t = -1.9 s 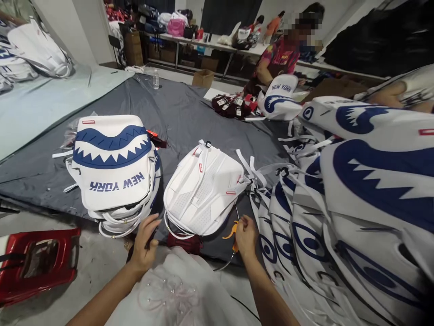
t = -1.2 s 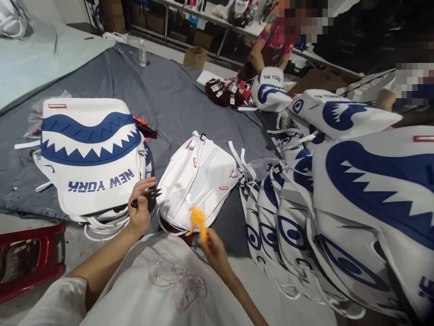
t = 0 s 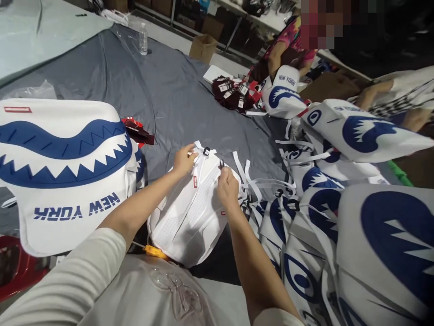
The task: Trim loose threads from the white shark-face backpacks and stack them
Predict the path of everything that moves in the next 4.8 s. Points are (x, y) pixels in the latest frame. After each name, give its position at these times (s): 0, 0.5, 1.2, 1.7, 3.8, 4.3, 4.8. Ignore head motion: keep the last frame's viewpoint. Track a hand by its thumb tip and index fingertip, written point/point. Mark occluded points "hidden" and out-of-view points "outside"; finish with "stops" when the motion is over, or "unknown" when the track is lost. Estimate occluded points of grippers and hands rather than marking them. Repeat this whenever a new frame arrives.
orange air blow gun: (155, 252) (155, 252) (155, 252) (155, 252) (155, 252) (162, 240) (218, 267)
black thread snips: (222, 166) (210, 155) (204, 151) hidden hidden hidden hidden
white shark-face backpack: (192, 206) (194, 210) (194, 211) (195, 213) (183, 199) stops
left hand: (196, 155)/(195, 146) (198, 148)/(200, 150) (197, 149)/(199, 152) (202, 150)/(202, 154) unknown
right hand: (226, 167)/(218, 169) (209, 160)/(212, 154) (205, 156)/(204, 150) (206, 153)/(207, 153) unknown

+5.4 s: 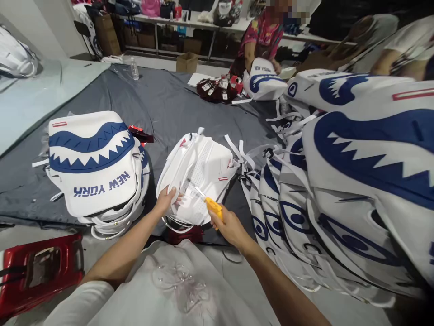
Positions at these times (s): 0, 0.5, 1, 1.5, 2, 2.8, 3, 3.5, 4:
orange air blow gun: (214, 207) (219, 173) (239, 204) (252, 202) (228, 228) (221, 215) (221, 212) (233, 228) (216, 247)
white shark-face backpack: (195, 179) (192, 181) (194, 176) (196, 175) (197, 173) (199, 170) stops
left hand: (176, 186)/(177, 185) (170, 183)/(171, 186) (203, 226)/(203, 205) (194, 187)/(198, 189) unknown
right hand: (209, 211)/(209, 208) (212, 175)/(218, 175) (235, 201)/(239, 199) (245, 208)/(245, 206) (230, 232)/(234, 234) (219, 218)/(223, 219) (219, 215)/(223, 217) (229, 231)/(232, 233) (215, 249)/(217, 248)

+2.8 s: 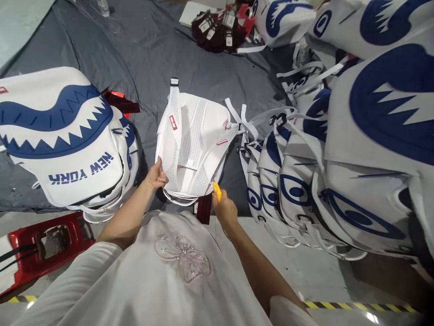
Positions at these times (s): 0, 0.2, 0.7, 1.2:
orange air blow gun: (217, 190) (217, 187) (228, 201) (212, 221)
left hand: (160, 156)/(176, 161) (161, 155)/(178, 159) (165, 150)/(179, 154) (169, 152)/(179, 156)
right hand: (215, 195)/(219, 195) (215, 191)/(219, 192) (225, 207)/(228, 207) (210, 224)/(212, 222)

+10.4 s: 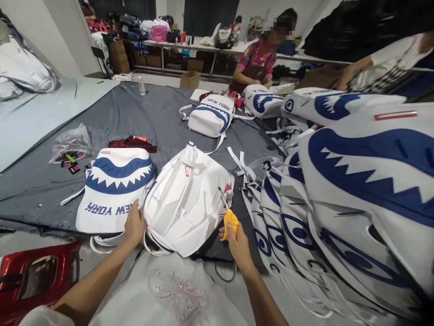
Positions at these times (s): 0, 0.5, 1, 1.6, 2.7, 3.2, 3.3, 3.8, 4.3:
orange air blow gun: (230, 223) (210, 237) (205, 195) (205, 190) (262, 213) (228, 259) (220, 252) (220, 245) (225, 244)
white shark-face backpack: (189, 201) (195, 194) (192, 196) (194, 194) (194, 190) (200, 192) (199, 190) (203, 190) (205, 188)
left hand: (140, 208)/(139, 201) (179, 212)/(180, 196) (163, 197)/(170, 205) (169, 200)/(170, 202) (203, 209)/(203, 209) (168, 199)/(170, 199) (169, 199)/(174, 203) (174, 198)/(183, 200) (174, 192)/(185, 196)
right hand: (226, 222)/(225, 221) (208, 234)/(206, 233) (202, 191)/(208, 189) (203, 189)/(207, 190) (257, 218)/(261, 219) (229, 264)/(232, 265) (216, 256)/(219, 258) (220, 250)/(223, 251) (222, 250)/(225, 251)

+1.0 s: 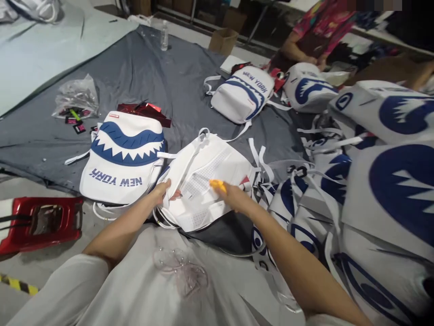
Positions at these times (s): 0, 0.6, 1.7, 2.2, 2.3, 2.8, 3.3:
orange air blow gun: (218, 186) (220, 181) (279, 219) (226, 249) (218, 241) (219, 234) (225, 235)
white shark-face backpack: (202, 183) (205, 181) (206, 176) (211, 181) (210, 178) (214, 179) (218, 177)
left hand: (171, 178)/(177, 186) (177, 181)/(176, 183) (211, 198)/(210, 197) (177, 181)/(178, 181) (177, 181)/(182, 186) (183, 181)/(190, 184) (184, 174)/(194, 180)
right hand: (216, 181)/(222, 180) (218, 180)/(222, 181) (272, 223)/(274, 224) (226, 255)/(227, 255) (215, 244)/(216, 245) (219, 239)/(220, 239) (221, 240)/(222, 241)

